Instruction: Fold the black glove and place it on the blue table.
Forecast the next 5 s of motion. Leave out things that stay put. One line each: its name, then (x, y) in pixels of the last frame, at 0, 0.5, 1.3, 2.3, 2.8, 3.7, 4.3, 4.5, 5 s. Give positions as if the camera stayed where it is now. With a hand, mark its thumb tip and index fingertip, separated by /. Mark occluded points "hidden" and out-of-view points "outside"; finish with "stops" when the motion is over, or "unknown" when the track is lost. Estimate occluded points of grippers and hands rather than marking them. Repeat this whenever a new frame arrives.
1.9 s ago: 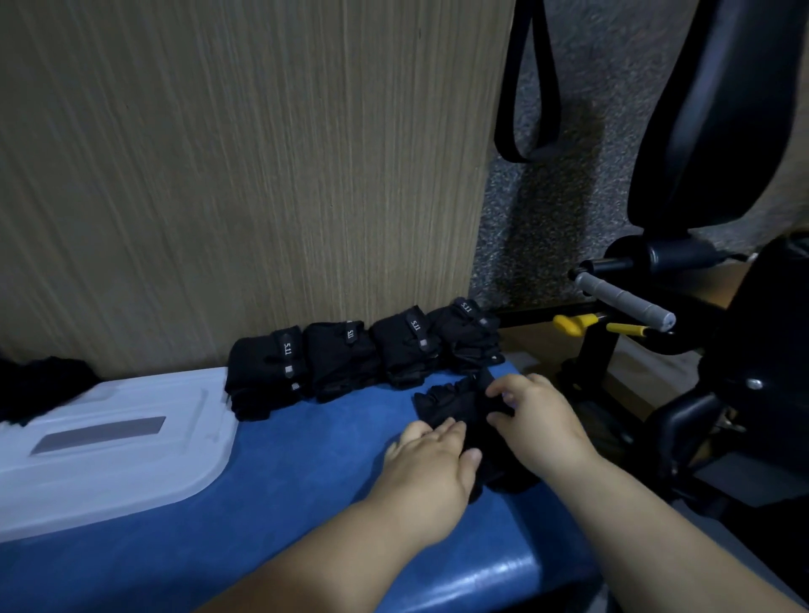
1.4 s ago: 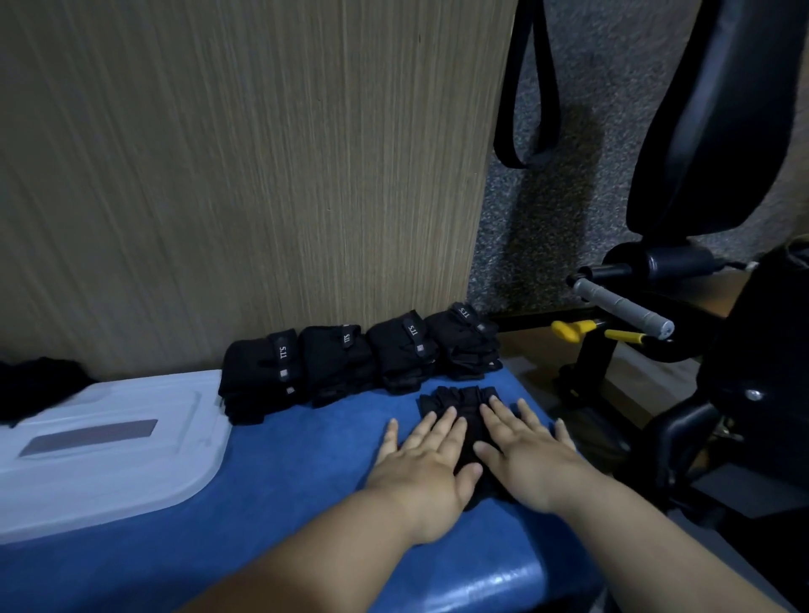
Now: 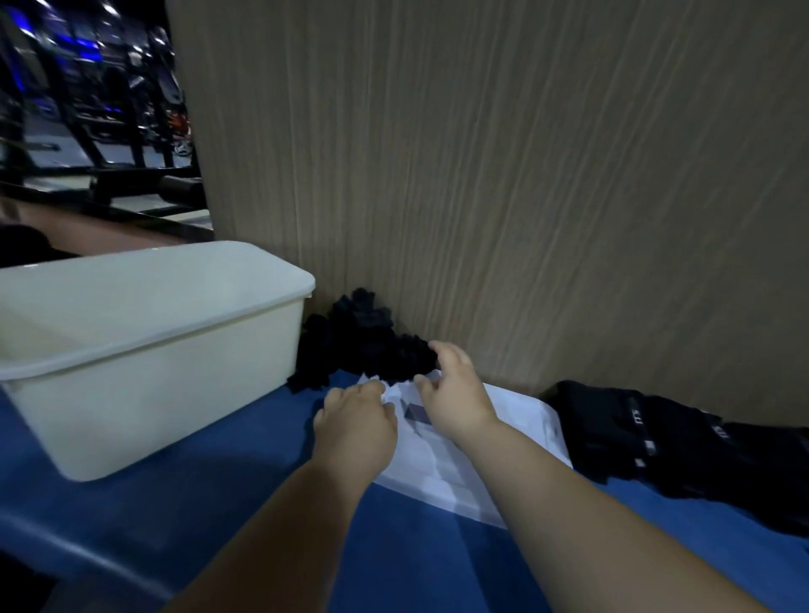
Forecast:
black fingerless glove: (407, 356) (412, 366) (704, 542) (793, 592) (771, 589) (798, 600) outside outside (784, 578)
left hand: (386, 393)/(381, 377) (402, 389)/(393, 382) (715, 516)/(687, 523) (752, 561)/(741, 567) (723, 541)/(712, 552) (770, 568)/(749, 601) outside outside/(778, 602) (716, 547)/(696, 533)
right hand: (418, 372)/(428, 340) (432, 382)/(432, 382) (786, 563)/(767, 552) outside outside outside outside outside outside

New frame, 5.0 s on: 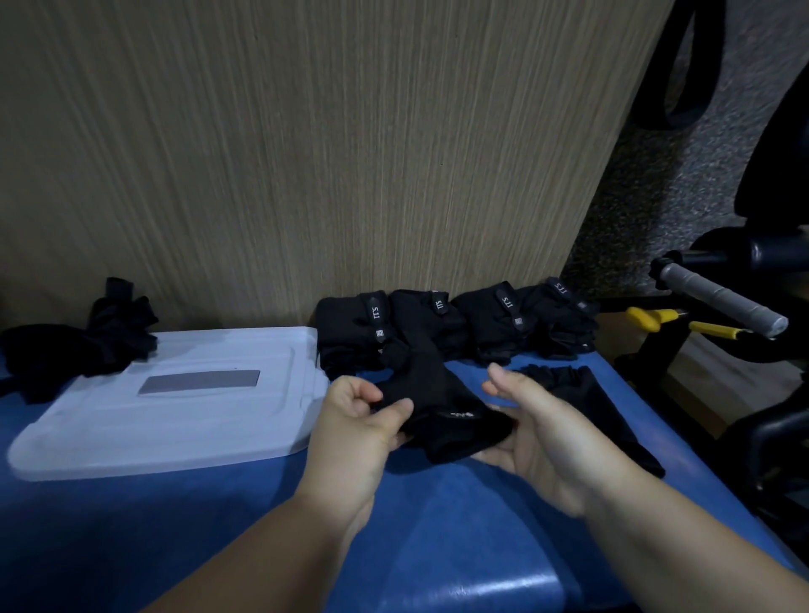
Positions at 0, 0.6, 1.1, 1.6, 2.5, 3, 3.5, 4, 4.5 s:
black fingerless glove: (599, 412) (599, 412) (599, 412) (599, 412) (599, 412) (559, 416) (580, 427) (552, 406) (470, 436)
black fingerless glove: (440, 404) (461, 435) (446, 431) (453, 434) (445, 431) (458, 435) (470, 440) (475, 444) (463, 497)
left hand: (404, 401)/(380, 396) (433, 381)/(446, 405) (428, 412)/(441, 391) (432, 403)/(405, 368) (445, 435)/(436, 388) (446, 434)/(433, 388) (459, 437)/(448, 392) (463, 431)/(453, 382) (429, 375)/(426, 426)
right hand: (481, 377)/(455, 397) (447, 423)/(442, 382) (471, 389)/(480, 377) (478, 417)/(465, 376) (452, 461)/(456, 403) (542, 384)/(531, 360) (575, 435)/(630, 435) (528, 394)/(514, 386) (500, 405)/(512, 401)

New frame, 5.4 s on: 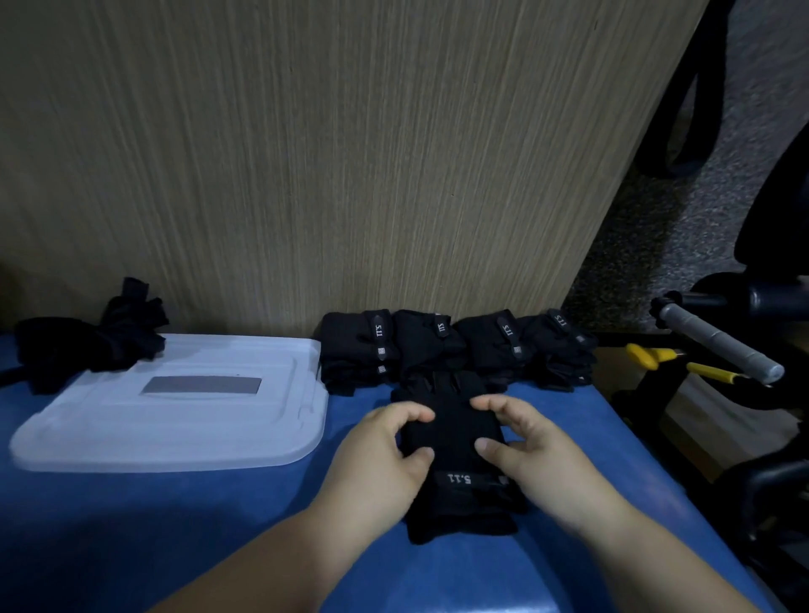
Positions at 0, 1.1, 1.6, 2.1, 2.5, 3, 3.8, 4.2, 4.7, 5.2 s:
black fingerless glove: (455, 452) (456, 465) (461, 465) (461, 453) (463, 436) (463, 442) (443, 466) (460, 425) (537, 333) (540, 314)
black fingerless glove: (458, 523) (460, 529) (459, 524) (467, 487) (461, 454) (461, 459) (444, 483) (457, 444) (532, 352) (536, 332)
left hand: (429, 441)/(437, 410) (435, 466)/(439, 418) (406, 485)/(453, 443) (433, 463)/(446, 452) (426, 418)/(428, 429) (439, 430)/(407, 373) (437, 430)/(401, 399) (454, 400)/(424, 373) (535, 318)/(520, 310) (534, 300)/(513, 276)
right hand: (472, 441)/(465, 403) (473, 467)/(465, 419) (527, 484)/(481, 434) (513, 538)/(477, 443) (469, 462)/(475, 438) (494, 437)/(512, 460) (459, 449)/(482, 449) (486, 402)/(492, 411) (565, 312)/(586, 309) (572, 297)/(589, 291)

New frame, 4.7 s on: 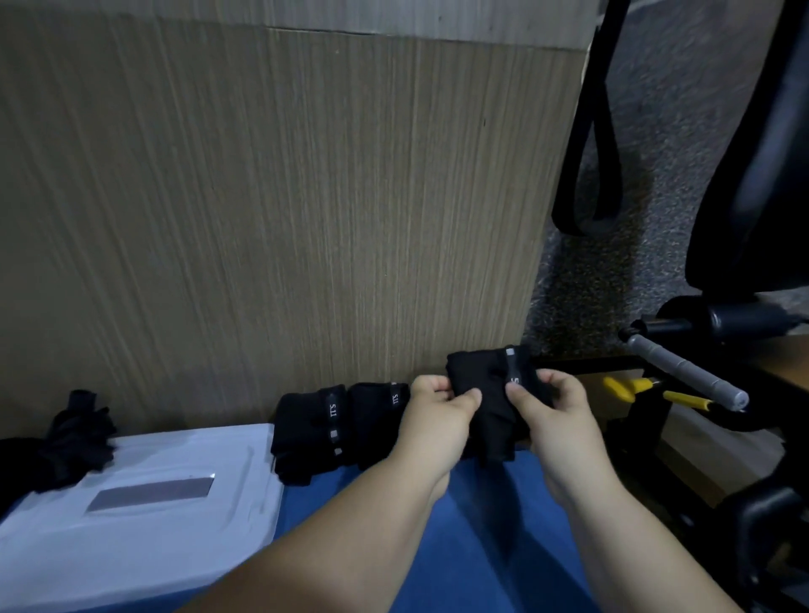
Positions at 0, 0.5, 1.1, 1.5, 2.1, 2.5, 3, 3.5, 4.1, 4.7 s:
black fingerless glove: (489, 394) (496, 370) (492, 395) (491, 398) (492, 386) (507, 375) stops
black fingerless glove: (490, 411) (497, 385) (492, 408) (492, 410) (494, 398) (510, 385) stops
black fingerless glove: (78, 437) (78, 437) (78, 437) (78, 437) (78, 437) (78, 437) (78, 437) (68, 434) (189, 464) (318, 520)
black fingerless glove: (20, 468) (20, 468) (20, 468) (20, 468) (20, 468) (20, 468) (20, 468) (11, 458) (145, 447) (157, 467)
left hand: (475, 387)/(460, 380) (482, 362)/(461, 339) (487, 374)/(490, 358) (490, 388)/(480, 369) (445, 365)/(437, 351) (247, 435)/(257, 429) outside (8, 472)/(10, 443) (138, 475)/(150, 447) (273, 510)/(287, 473)
right hand: (500, 381)/(522, 374) (516, 356)/(533, 346) (510, 377)/(512, 361) (507, 381)/(506, 370) (518, 347)/(512, 352) (317, 416)/(310, 429) (111, 457)/(127, 432) (25, 446)/(68, 406) (163, 465)/(167, 462) (322, 517)/(308, 493)

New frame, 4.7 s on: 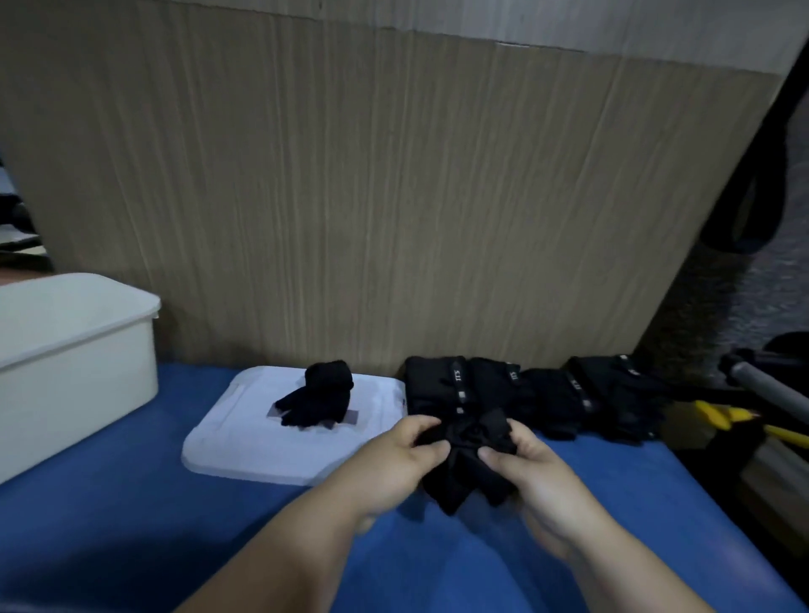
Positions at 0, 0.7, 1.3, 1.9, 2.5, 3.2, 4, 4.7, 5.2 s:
black fingerless glove: (466, 458) (504, 468) (522, 458) (525, 474) (508, 476) (520, 453) (507, 483) (531, 506) (527, 511)
left hand: (448, 437)/(448, 414) (497, 465)/(496, 459) (503, 460)/(515, 443) (515, 480)/(514, 473) (483, 447)/(469, 453) (505, 459)/(486, 481) (488, 454)/(482, 434) (516, 502)/(507, 459) (486, 471)/(484, 474)
right hand: (477, 454)/(466, 433) (562, 444)/(579, 447) (539, 488)/(553, 477) (535, 462)/(573, 488) (514, 483)/(534, 481) (541, 469)/(556, 459) (522, 458)/(514, 461) (544, 472)/(541, 465) (551, 458)/(563, 449)

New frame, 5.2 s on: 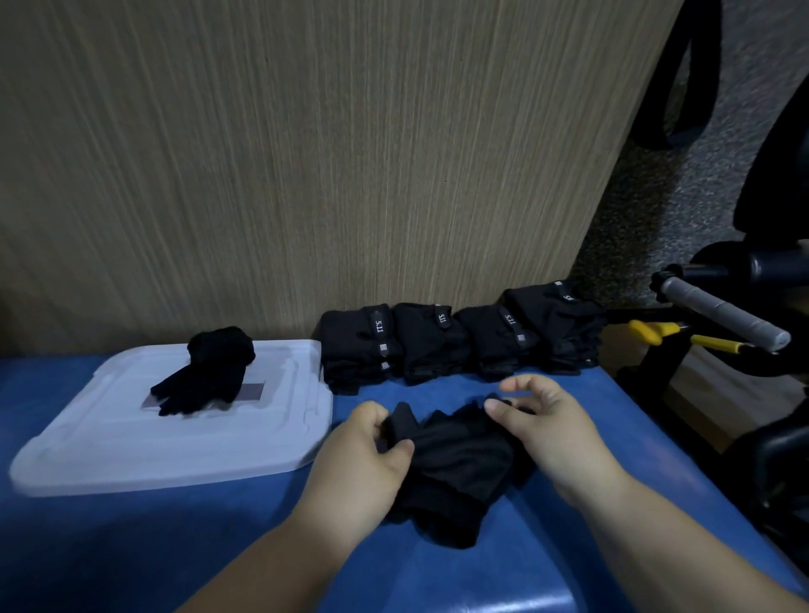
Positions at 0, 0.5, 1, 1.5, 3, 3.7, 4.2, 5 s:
black fingerless glove: (453, 470) (440, 470) (478, 465) (471, 467) (580, 433) (595, 431) stops
black fingerless glove: (209, 370) (209, 370) (209, 370) (209, 370) (209, 370) (209, 370) (215, 372) (354, 452)
left hand: (407, 431)/(404, 434) (410, 432)/(391, 442) (455, 473)/(471, 436) (462, 486)/(474, 428) (591, 461)/(586, 415) (312, 399)/(307, 384) (189, 397)/(183, 375) (305, 406)/(300, 410)
right hand: (481, 403)/(494, 391) (440, 461)/(474, 407) (484, 441)/(493, 392) (480, 477)/(478, 420) (598, 437)/(598, 399) (429, 420)/(414, 413) (232, 376)/(246, 357) (378, 437)/(356, 414)

